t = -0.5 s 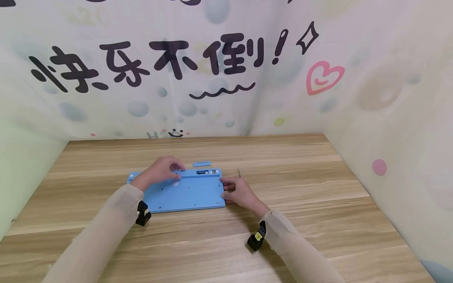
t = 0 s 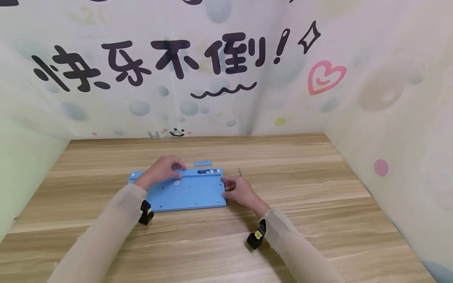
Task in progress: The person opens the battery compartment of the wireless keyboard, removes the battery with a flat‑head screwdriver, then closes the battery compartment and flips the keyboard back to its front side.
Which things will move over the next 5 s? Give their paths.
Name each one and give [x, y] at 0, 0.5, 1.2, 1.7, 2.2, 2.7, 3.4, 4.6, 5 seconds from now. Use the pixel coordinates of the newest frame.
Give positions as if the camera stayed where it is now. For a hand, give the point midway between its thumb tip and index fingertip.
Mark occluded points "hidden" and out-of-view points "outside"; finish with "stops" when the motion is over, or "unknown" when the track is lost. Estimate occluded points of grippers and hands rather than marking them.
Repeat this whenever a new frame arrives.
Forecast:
yellow-handled screwdriver: [241, 174] [241, 174] [241, 174] [241, 174] [241, 174] [245, 189] [246, 188] [247, 175] [244, 175]
right hand: [221, 187] [223, 185] [235, 178] [245, 182] [244, 188] [243, 189] [243, 188] [250, 177] [247, 174]

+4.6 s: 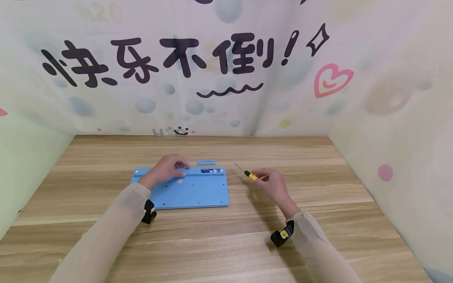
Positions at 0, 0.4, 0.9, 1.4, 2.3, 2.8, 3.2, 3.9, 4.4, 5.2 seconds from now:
yellow-handled screwdriver: [251, 176] [248, 175] [242, 172] [236, 170] [233, 168] [231, 166] [228, 163] [220, 161] [222, 161] [231, 164]
right hand: [253, 177] [251, 175] [245, 171] [240, 169] [234, 168] [233, 165] [229, 162] [224, 157] [227, 156] [232, 163]

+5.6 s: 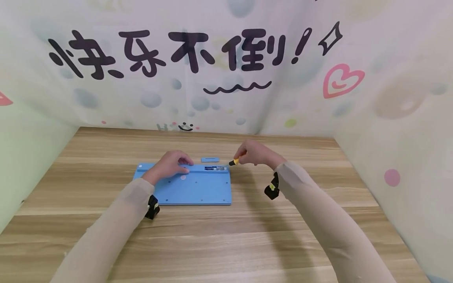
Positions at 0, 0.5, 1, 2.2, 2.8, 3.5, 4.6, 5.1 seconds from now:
yellow-handled screwdriver: [236, 162] [225, 159] [229, 158] [240, 170] [240, 175] [243, 180] [260, 181] [262, 185]
right hand: [236, 161] [230, 153] [230, 157] [240, 170] [239, 175] [243, 181] [258, 182] [259, 185]

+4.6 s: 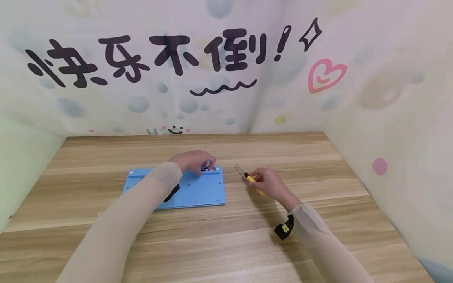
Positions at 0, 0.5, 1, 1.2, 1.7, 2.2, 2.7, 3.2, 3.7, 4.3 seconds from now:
right hand: [249, 180] [251, 183] [250, 186] [250, 187] [250, 188] [249, 187] [250, 185] [245, 179] [226, 182] [216, 184]

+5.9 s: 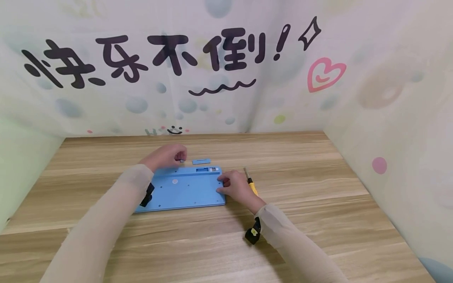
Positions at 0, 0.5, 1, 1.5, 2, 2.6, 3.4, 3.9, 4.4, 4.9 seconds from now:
left hand: [182, 162] [175, 163] [175, 163] [175, 163] [174, 162] [176, 161] [177, 172] stops
right hand: [216, 185] [216, 185] [216, 185] [216, 185] [216, 185] [216, 185] [216, 185] [216, 185] [216, 180] [214, 160]

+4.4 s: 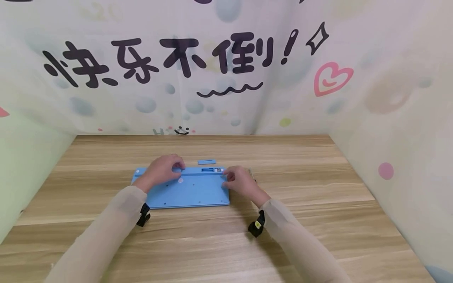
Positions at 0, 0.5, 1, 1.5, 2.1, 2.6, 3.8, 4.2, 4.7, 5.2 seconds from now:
right hand: [221, 180] [220, 161] [215, 158] [209, 160] [208, 161] [208, 161] [212, 161] [214, 164] stops

